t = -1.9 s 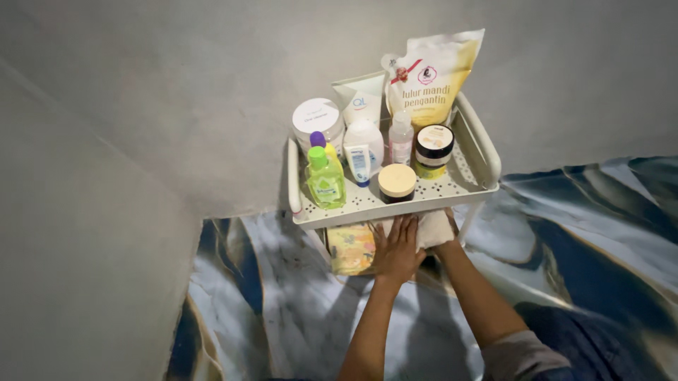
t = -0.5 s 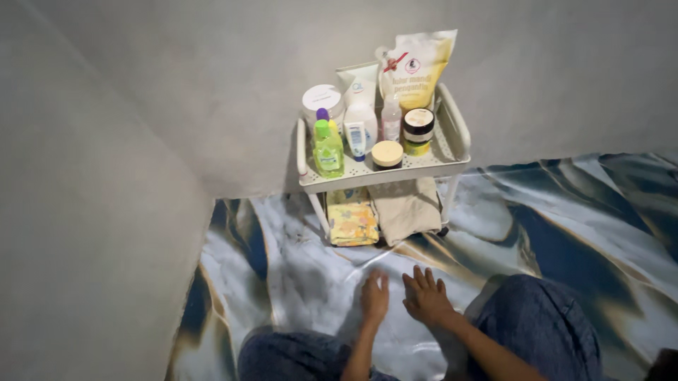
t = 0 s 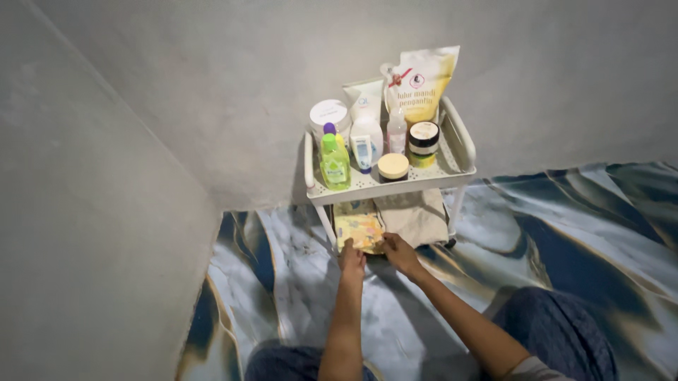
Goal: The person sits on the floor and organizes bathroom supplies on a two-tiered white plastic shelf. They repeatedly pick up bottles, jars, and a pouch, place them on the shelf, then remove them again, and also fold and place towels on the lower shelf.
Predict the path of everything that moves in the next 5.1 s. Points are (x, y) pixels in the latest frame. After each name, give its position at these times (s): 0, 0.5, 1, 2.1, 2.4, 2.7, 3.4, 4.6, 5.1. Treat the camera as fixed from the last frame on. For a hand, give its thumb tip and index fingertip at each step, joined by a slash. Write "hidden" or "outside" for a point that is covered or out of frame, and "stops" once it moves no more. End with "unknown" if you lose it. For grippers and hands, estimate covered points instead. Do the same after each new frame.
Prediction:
yellow patterned tissue pack: (358, 226) (369, 234) (339, 299) (279, 287) stops
folded beige towel: (414, 218) (414, 218) (414, 218) (411, 226) (407, 218) (409, 225) (402, 287) (338, 304) (342, 301)
left hand: (352, 234)/(354, 238) (367, 253)/(373, 253) (368, 300)/(338, 279) (377, 267)/(363, 251) (418, 241)/(405, 220) (410, 244)/(399, 226) (348, 270)/(366, 261) (349, 302)/(332, 281) (357, 303)/(343, 281)
right hand: (382, 242)/(381, 237) (383, 227)/(372, 229) (367, 302)/(356, 274) (406, 224)/(405, 212) (416, 216)/(419, 213) (414, 213)/(432, 192) (421, 268)/(417, 252) (354, 308)/(361, 283) (357, 312)/(356, 286)

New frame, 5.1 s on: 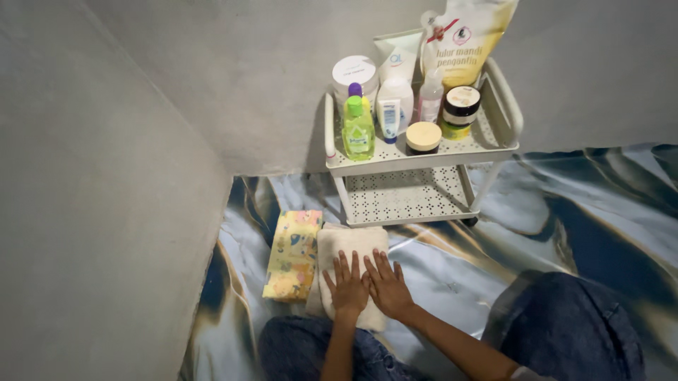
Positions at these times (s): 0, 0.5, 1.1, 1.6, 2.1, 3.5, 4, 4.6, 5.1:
green bottle: (358, 131) (358, 131) (355, 126) (408, 204) (411, 242) (417, 232) stops
yellow bottle with purple cap: (358, 96) (358, 96) (358, 96) (358, 96) (358, 96) (357, 97) (412, 230) (419, 251) (420, 249)
left hand: (367, 275)/(354, 253) (369, 206)/(361, 194) (360, 140)/(334, 115) (402, 218)/(393, 194) (407, 249)/(402, 235) (348, 118)/(343, 97) (406, 227)/(399, 216) (413, 253)/(407, 241) (403, 247)/(397, 230)
right hand: (368, 285)/(367, 259) (385, 195)/(381, 186) (362, 134)/(371, 116) (422, 214)/(424, 199) (424, 246)/(424, 234) (368, 106)/(369, 84) (422, 240)/(419, 227) (427, 259)/(425, 246) (438, 241)/(436, 232)

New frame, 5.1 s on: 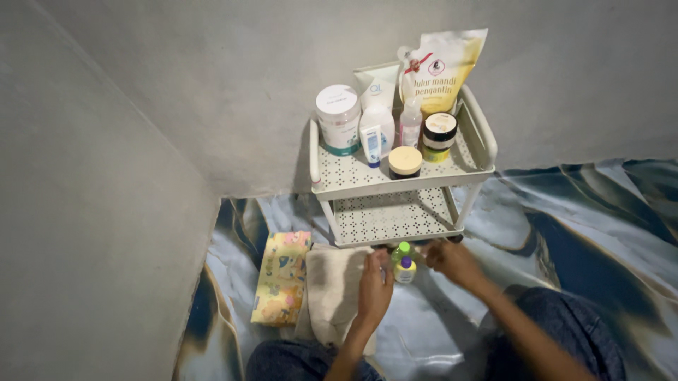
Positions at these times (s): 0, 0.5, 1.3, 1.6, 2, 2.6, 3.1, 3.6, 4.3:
small white tube with blue cap: (371, 145) (373, 141) (404, 269) (411, 293) stops
dark jar with cream lid: (405, 163) (405, 163) (405, 163) (405, 163) (405, 163) (405, 163) (406, 158) (474, 237) (471, 267)
left hand: (390, 269)/(384, 252) (368, 151)/(359, 136) (394, 271)/(394, 264) (404, 294)/(402, 287) (402, 295)/(401, 288) (381, 229)/(376, 216) (405, 168)/(388, 148) (473, 255)/(457, 227) (470, 279)/(461, 259)
right hand: (425, 261)/(423, 252) (381, 136)/(372, 116) (417, 274)/(418, 264) (418, 294)/(422, 291) (417, 296)/(420, 289) (432, 216)/(435, 210) (405, 164)/(416, 146) (482, 243)/(485, 223) (477, 266)/(479, 254)

